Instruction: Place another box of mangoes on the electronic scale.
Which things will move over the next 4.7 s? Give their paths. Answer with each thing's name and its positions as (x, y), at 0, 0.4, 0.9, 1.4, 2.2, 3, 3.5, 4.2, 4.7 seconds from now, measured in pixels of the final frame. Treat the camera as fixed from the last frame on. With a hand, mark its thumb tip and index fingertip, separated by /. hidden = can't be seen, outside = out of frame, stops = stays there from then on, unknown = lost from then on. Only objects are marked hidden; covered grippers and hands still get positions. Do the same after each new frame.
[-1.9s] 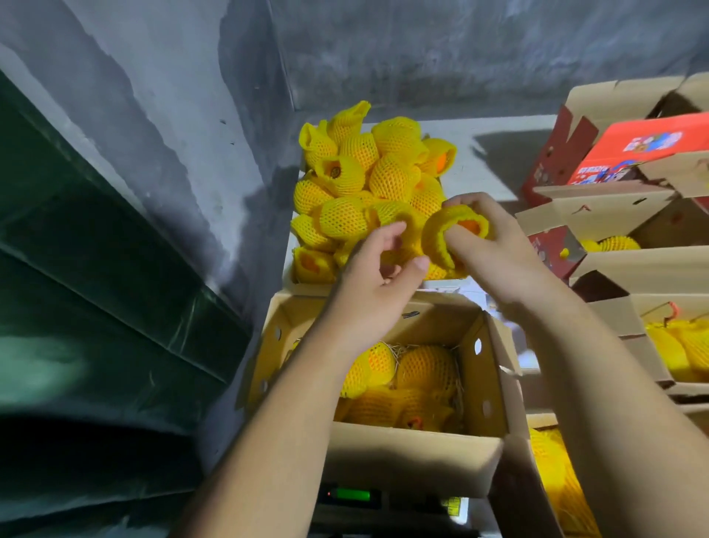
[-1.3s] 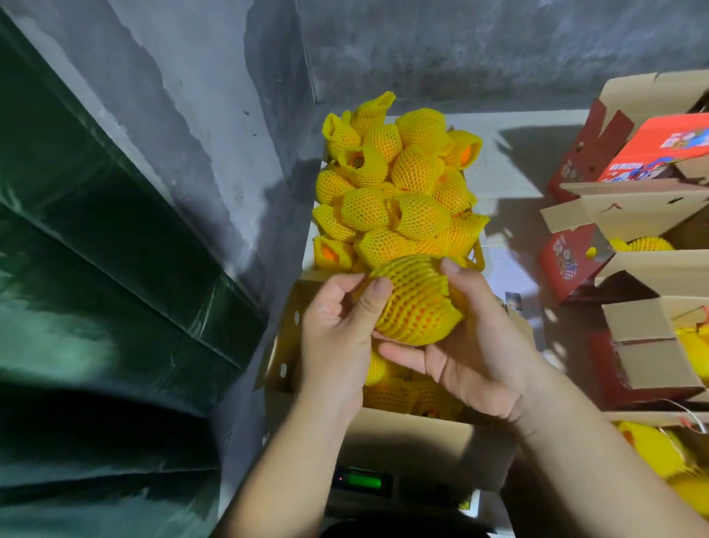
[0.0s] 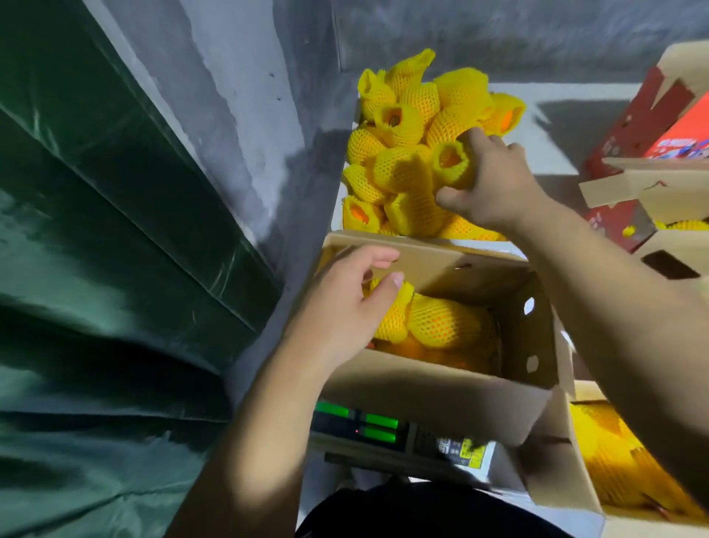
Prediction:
mango in yellow foam net: (454, 164) (416, 341) stops
mango in yellow foam net: (401, 169) (401, 169) (401, 169) (401, 169) (403, 167) (349, 195) (416, 296) stops
mango in yellow foam net: (415, 213) (415, 213) (415, 213) (415, 213) (415, 213) (386, 210) (468, 221) (486, 337) (486, 337)
left hand: (396, 274)/(399, 251) (359, 309)/(368, 285) (315, 366)/(327, 346) (341, 323)/(354, 303) (402, 208)/(402, 191) (368, 221)/(330, 178) (402, 275)/(382, 213) (319, 367)/(328, 323) (298, 364)/(313, 328)
right hand: (436, 198)/(461, 159) (382, 361)/(411, 242) (310, 408)/(315, 326) (350, 345)/(352, 297) (395, 228)/(415, 184) (378, 237)/(395, 201) (428, 249)/(477, 208) (397, 381)/(437, 302) (347, 399)/(375, 329)

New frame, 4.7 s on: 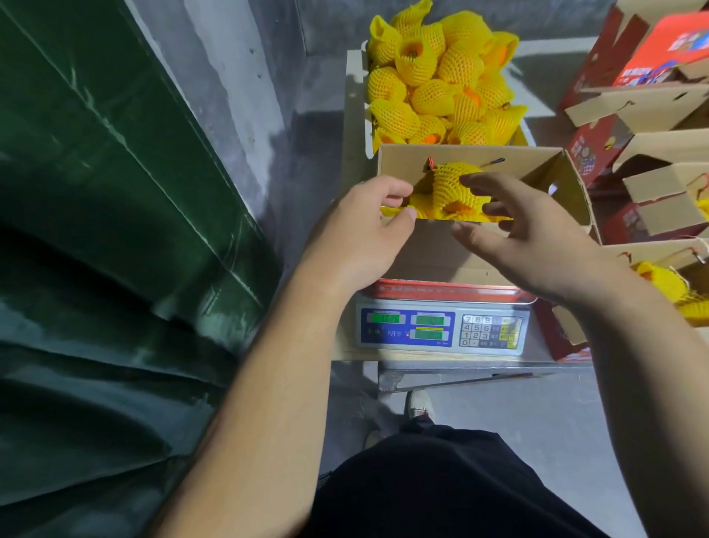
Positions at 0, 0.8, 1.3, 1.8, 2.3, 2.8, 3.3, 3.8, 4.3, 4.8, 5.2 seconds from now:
mango in yellow foam net: hidden (473, 123) (459, 147) (470, 127) (461, 91) (438, 144) (423, 188) (406, 187) stops
mango in yellow foam net: (468, 104) (468, 104) (468, 104) (468, 104) (472, 103) (462, 99) (506, 82) (518, 132) (522, 182) stops
left hand: (410, 208)/(412, 185) (451, 120)/(458, 109) (461, 120)/(465, 111) (475, 114)/(456, 99) (499, 63)/(471, 52) (455, 88)/(448, 100) (458, 108)/(435, 109) (435, 145)/(432, 123) (386, 212)/(396, 198) (381, 208)/(392, 195) (403, 184)/(414, 171)
right hand: (455, 224)/(463, 178) (480, 126)/(468, 103) (464, 166)/(457, 131) (478, 139)/(482, 109) (460, 113)/(480, 104) (451, 115)/(478, 93) (533, 24)/(520, 55) (515, 113)/(519, 93) (465, 209)/(458, 190) (460, 208)/(450, 197) (464, 182)/(452, 170)

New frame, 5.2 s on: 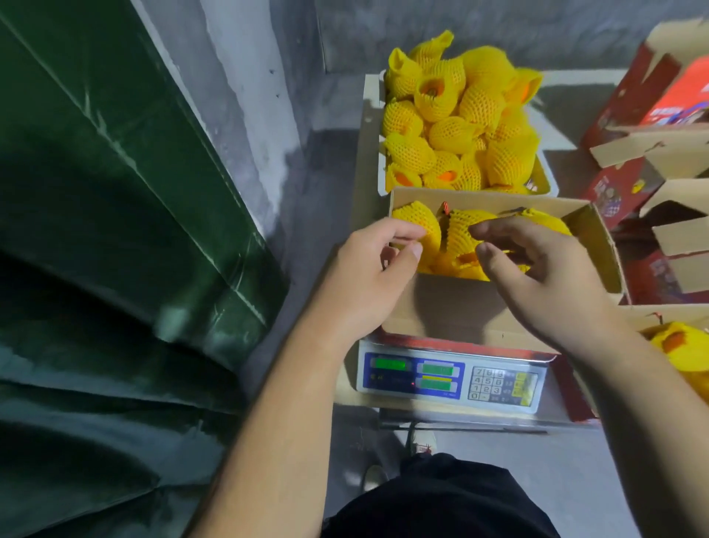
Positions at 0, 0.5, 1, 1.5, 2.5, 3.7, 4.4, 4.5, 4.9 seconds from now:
mango in yellow foam net: (511, 159) (494, 160) (493, 143) (438, 165) (454, 262) stops
mango in yellow foam net: (482, 106) (482, 106) (482, 106) (483, 101) (554, 139) hidden (523, 259) (523, 257) (530, 236)
left hand: (416, 243)/(428, 229) (464, 176)/(474, 166) (473, 157)/(472, 138) (478, 171)/(433, 130) (482, 210)/(437, 180) (399, 306)/(412, 282) (402, 292)/(413, 268) (407, 290)/(418, 267) (426, 284)/(430, 249)
right hand: (483, 244)/(470, 229) (506, 168)/(512, 140) (488, 139)/(490, 131) (447, 146)/(455, 123) (570, 104)/(570, 96) (451, 337)/(446, 292) (487, 274)/(525, 246) (487, 279)/(522, 258) (539, 216)/(553, 193)

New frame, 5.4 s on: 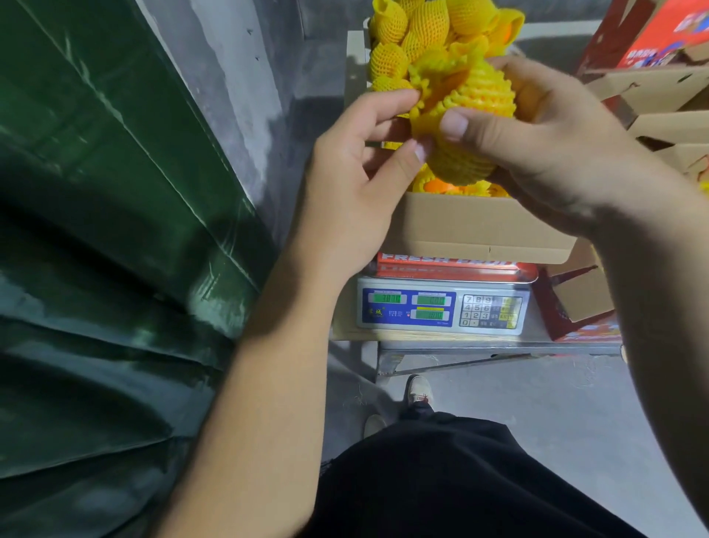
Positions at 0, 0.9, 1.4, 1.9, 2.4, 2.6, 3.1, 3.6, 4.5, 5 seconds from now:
mango in yellow foam net: (443, 185) (443, 185) (455, 180) (457, 176) (463, 116) (468, 63) (458, 84) (452, 101) stops
mango in yellow foam net: (463, 114) outside (484, 77) (490, 91) stops
mango in yellow foam net: (398, 95) (398, 95) (398, 95) (398, 95) (398, 95) (398, 95) (398, 95) (404, 87) (409, 82) (434, 49)
mango in yellow foam net: hidden hidden (467, 70) (465, 72) (469, 75) (467, 75) (470, 77) (460, 85) (502, 54) (478, 58)
left hand: (415, 144)/(411, 99) (466, 143)/(466, 131) (479, 182)/(458, 151) (467, 187)/(460, 147) (477, 124)/(452, 103) (471, 53)/(437, 55) (470, 93)/(441, 81) (416, 83)/(386, 67) (431, 84)/(396, 79) (458, 28)/(431, 33)
right hand: (451, 122)/(442, 94) (499, 48)/(517, 36) (465, 120)/(470, 98) (461, 93)/(473, 68) (467, 102)/(476, 65) (465, 100)/(478, 50) (461, 103)/(476, 75) (456, 112)/(469, 86) (492, 37)/(491, 51) (459, 2)/(428, 53)

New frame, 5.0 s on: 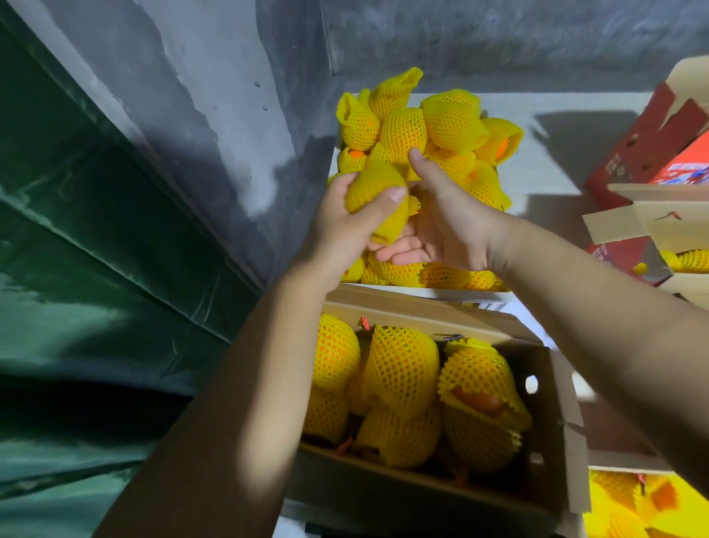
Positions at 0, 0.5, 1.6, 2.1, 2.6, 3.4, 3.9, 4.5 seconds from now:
mango in yellow foam net: (399, 270) (397, 256) (354, 350) (220, 491) outside (425, 436) (439, 421) (439, 421)
mango in yellow foam net: (378, 200) (303, 262) (353, 417) stops
mango in yellow foam net: (447, 196) (415, 199) hidden hidden hidden hidden hidden hidden
left hand: (400, 191)/(376, 179) (320, 252)/(296, 235) (307, 372)/(307, 309) (223, 516)/(206, 392) (141, 535)/(188, 495) (213, 522)/(242, 471) (188, 525)/(219, 478) (201, 512)/(230, 466)
right hand: (404, 158)/(374, 199) (404, 255)/(416, 224) (360, 309)/(341, 300) (205, 528)/(249, 379) outside/(253, 467) (357, 486)/(424, 406) (341, 489)/(361, 413) (351, 487)/(368, 423)

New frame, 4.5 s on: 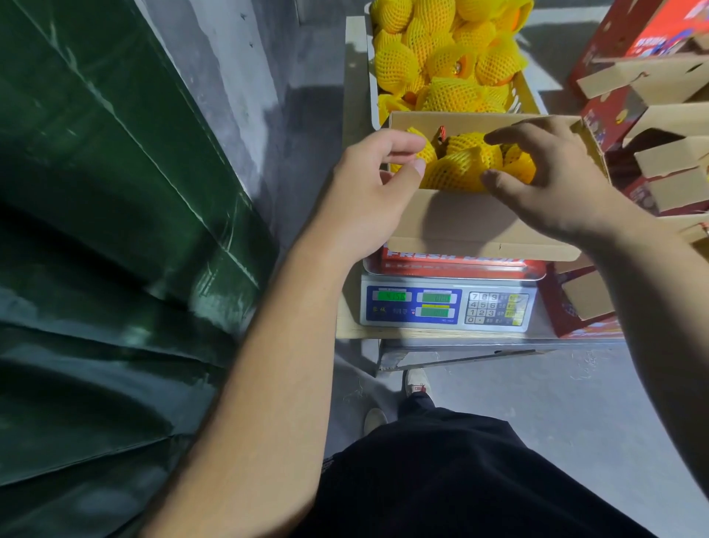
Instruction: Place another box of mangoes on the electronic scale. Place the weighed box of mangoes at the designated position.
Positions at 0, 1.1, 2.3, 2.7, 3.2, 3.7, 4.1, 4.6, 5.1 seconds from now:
open cardboard fruit box: (490, 189) (482, 192) outside outside outside outside outside outside outside
left hand: (415, 158)/(423, 139) (393, 158)/(395, 180) outside outside outside outside outside outside outside
right hand: (485, 174)/(487, 142) (562, 178)/(566, 192) outside outside outside outside outside outside outside

